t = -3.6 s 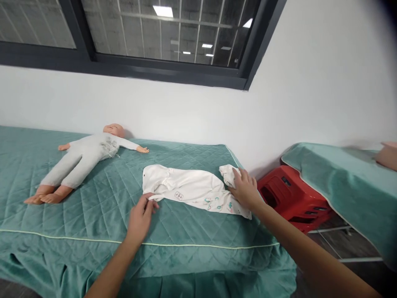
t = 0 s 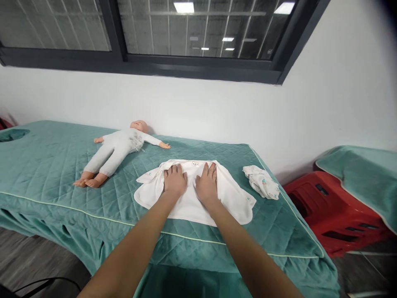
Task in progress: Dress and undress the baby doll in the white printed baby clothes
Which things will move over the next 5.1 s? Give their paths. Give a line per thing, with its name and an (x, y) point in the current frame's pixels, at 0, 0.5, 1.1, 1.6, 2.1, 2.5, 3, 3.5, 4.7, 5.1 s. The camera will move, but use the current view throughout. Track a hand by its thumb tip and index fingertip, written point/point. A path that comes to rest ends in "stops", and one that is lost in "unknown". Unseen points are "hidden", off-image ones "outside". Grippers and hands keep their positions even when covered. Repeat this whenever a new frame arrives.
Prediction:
white printed baby shirt: (192, 191) (194, 179) (195, 175) (196, 175) (193, 172) (193, 172) (193, 170) (192, 169) (187, 168) (187, 169)
left hand: (184, 172)/(180, 165) (186, 160)/(180, 154) (189, 158)/(183, 156) (190, 159)/(187, 153) (187, 153)/(184, 148) (187, 155)/(182, 150) (189, 163)/(182, 157) (186, 171)/(180, 164) (159, 165)/(153, 165) (159, 165)/(159, 167)
right hand: (201, 178)/(207, 163) (205, 165)/(208, 155) (200, 161)/(207, 156) (198, 161)/(204, 154) (198, 157)/(203, 150) (196, 157)/(202, 152) (194, 164)/(202, 158) (193, 174)/(201, 166) (190, 173)/(192, 165) (178, 154)/(182, 149)

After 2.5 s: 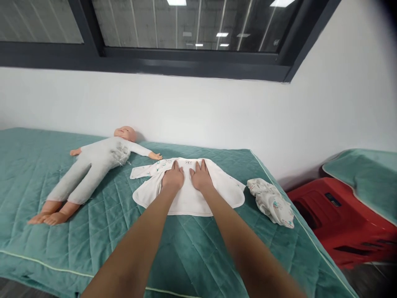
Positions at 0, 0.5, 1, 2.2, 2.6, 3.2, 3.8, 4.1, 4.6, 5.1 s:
left hand: (181, 168)/(175, 161) (182, 179)/(175, 170) (179, 190)/(172, 180) (146, 185)/(140, 183) (146, 185)/(146, 187) (180, 202)/(182, 201) (146, 167)/(142, 161) (138, 168)/(137, 162) (177, 203)/(178, 197) (178, 206)/(179, 206)
right hand: (191, 169)/(198, 162) (188, 180)/(198, 171) (188, 193)/(198, 181) (183, 196)/(186, 184) (169, 167)/(174, 160) unknown

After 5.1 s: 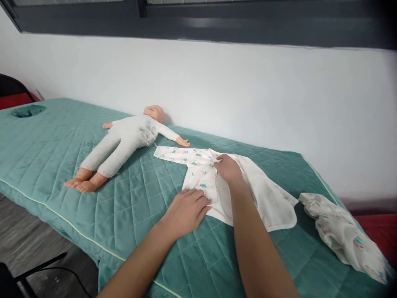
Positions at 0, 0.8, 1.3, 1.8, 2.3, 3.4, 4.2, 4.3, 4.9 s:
white printed baby shirt: (225, 189) (217, 188) (222, 184) (224, 189) (225, 191) (218, 188) (217, 186) (216, 186) (222, 186)
left hand: (210, 207)/(209, 207) (168, 180)/(164, 174) (183, 187)/(186, 184) (191, 195)/(195, 193) (208, 211)/(198, 221) (248, 171)/(251, 169) (244, 198)/(249, 182) (244, 202)/(250, 186) (265, 242)/(261, 233)
right hand: (218, 163)/(217, 158) (206, 156)/(203, 155) (197, 170)/(196, 160) (269, 172)/(265, 171) (280, 181)/(281, 183) (298, 176)/(302, 174) (271, 174)/(269, 174) (273, 175)/(272, 175) (273, 180)/(272, 181)

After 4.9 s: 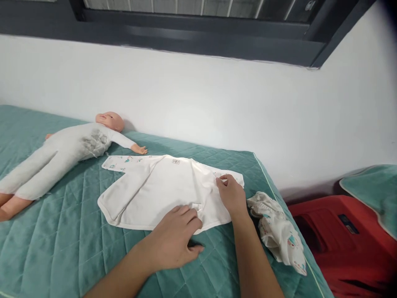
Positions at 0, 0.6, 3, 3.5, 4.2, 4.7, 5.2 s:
white printed baby shirt: (172, 190) (168, 192) (135, 202) (143, 202) (146, 197) stops
baby doll with white cloth body: (77, 143) (77, 143) (176, 177) (183, 177) (187, 182) (191, 182) (193, 181)
left hand: (200, 244)/(197, 235) (202, 233)/(200, 239) (142, 176)/(152, 172) (148, 168)/(148, 165) (133, 160)/(137, 162) (125, 160)/(129, 160) (142, 164)/(145, 167)

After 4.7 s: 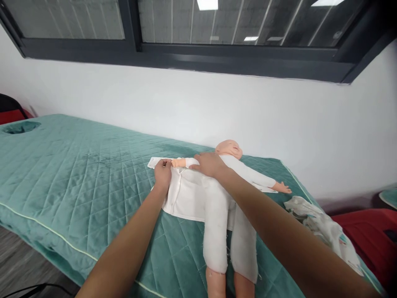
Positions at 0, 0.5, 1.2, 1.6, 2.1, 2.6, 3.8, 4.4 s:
white printed baby shirt: (189, 195) (188, 197) (188, 194) (188, 192) (186, 196) (240, 212) (200, 177) (196, 183)
baby doll with white cloth body: (227, 185) (227, 184) (227, 184) (225, 181) (219, 179) (214, 176) (212, 181) (211, 182)
left hand: (170, 162)/(172, 162) (184, 166)/(186, 169) (179, 168)/(175, 171) (185, 165)/(183, 168) (204, 152)/(202, 161) (206, 151)/(205, 156) (186, 196)/(186, 183) (176, 178)/(180, 185)
right hand: (190, 166)/(197, 164) (191, 168)/(197, 165) (246, 164)/(243, 162) (250, 173)/(250, 175) (242, 172)/(242, 172) (240, 172)/(238, 171) (236, 175)/(234, 169) (232, 175)/(231, 170)

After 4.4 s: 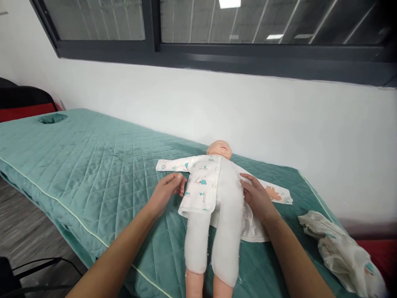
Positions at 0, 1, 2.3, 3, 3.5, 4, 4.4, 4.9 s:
white printed baby shirt: (202, 184) (200, 182) (201, 181) (202, 182) (200, 181) (203, 181) (205, 183) (214, 183)
left hand: (183, 177)/(186, 184) (180, 154)/(182, 152) (179, 157)/(183, 157) (189, 167)/(191, 164) (195, 167)/(201, 168) (199, 195)/(196, 177) (198, 209)/(206, 201) (221, 212)/(220, 215)
right hand: (241, 180)/(240, 175) (216, 158)/(219, 154) (219, 159)/(222, 155) (217, 159)/(221, 155) (217, 158)/(220, 155) (215, 165)/(217, 157) (216, 171)/(216, 162) (224, 170)/(224, 162)

